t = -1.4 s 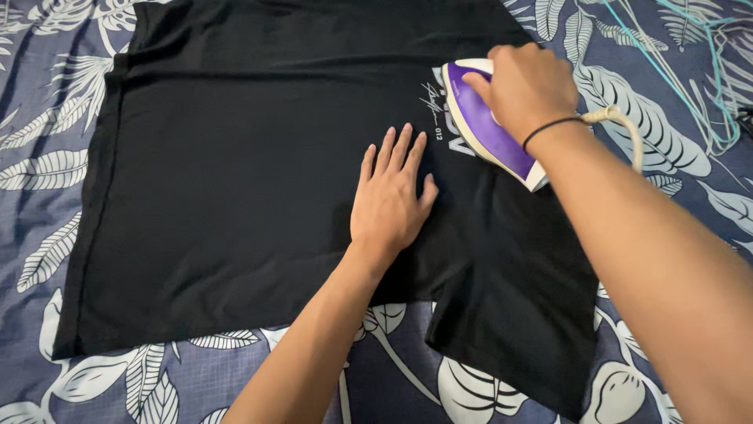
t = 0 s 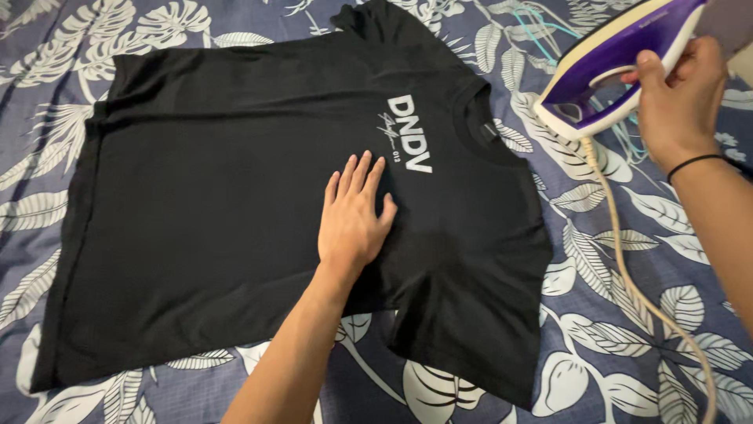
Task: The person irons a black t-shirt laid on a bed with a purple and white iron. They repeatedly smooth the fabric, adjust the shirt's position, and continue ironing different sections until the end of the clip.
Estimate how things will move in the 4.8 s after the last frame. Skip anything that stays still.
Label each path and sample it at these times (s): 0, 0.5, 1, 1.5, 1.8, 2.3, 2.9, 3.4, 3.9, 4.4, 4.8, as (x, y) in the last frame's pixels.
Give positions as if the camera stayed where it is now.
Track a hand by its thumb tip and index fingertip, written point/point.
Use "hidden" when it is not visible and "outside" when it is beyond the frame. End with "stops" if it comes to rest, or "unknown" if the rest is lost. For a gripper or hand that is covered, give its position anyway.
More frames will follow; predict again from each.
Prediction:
purple and white iron: (624, 65) (615, 72) (602, 77) stops
black printed t-shirt: (306, 194) (306, 194) (306, 194) (306, 194) (306, 194) (306, 194) (317, 189) (330, 206) (324, 203) stops
left hand: (388, 198)/(377, 158) (389, 197)/(376, 157) (389, 196)/(377, 158) (377, 202)/(364, 159) (229, 227)/(197, 188) (93, 300)/(60, 309) (67, 311)/(57, 324) (57, 353)/(39, 358) (301, 354)/(291, 321) (415, 335)/(411, 314) (139, 157)/(155, 159)
right hand: (646, 60)/(661, 59) (633, 77)/(650, 72) (565, 112)/(576, 101) (354, 211)/(354, 169) (460, 203)/(475, 163) (512, 298)/(546, 300) (569, 289)/(558, 291) (601, 299)/(604, 311) (580, 249)/(575, 256) (464, 131)/(469, 107) (461, 110)/(464, 103)

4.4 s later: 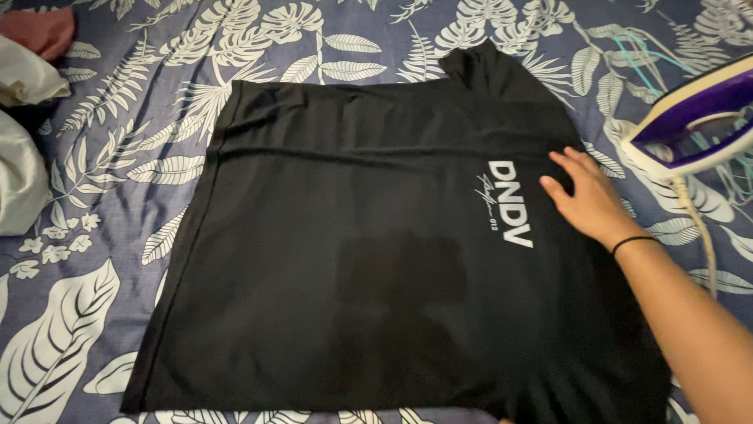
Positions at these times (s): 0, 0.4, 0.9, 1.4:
black printed t-shirt: (394, 230) (394, 230) (377, 232) (366, 237)
left hand: (469, 391)/(466, 367) (236, 177)/(247, 178) (206, 129)/(214, 123) (195, 134)/(190, 112)
right hand: (542, 179)/(551, 154) (540, 154)/(543, 146) (540, 128)/(533, 130) (518, 134)/(527, 112)

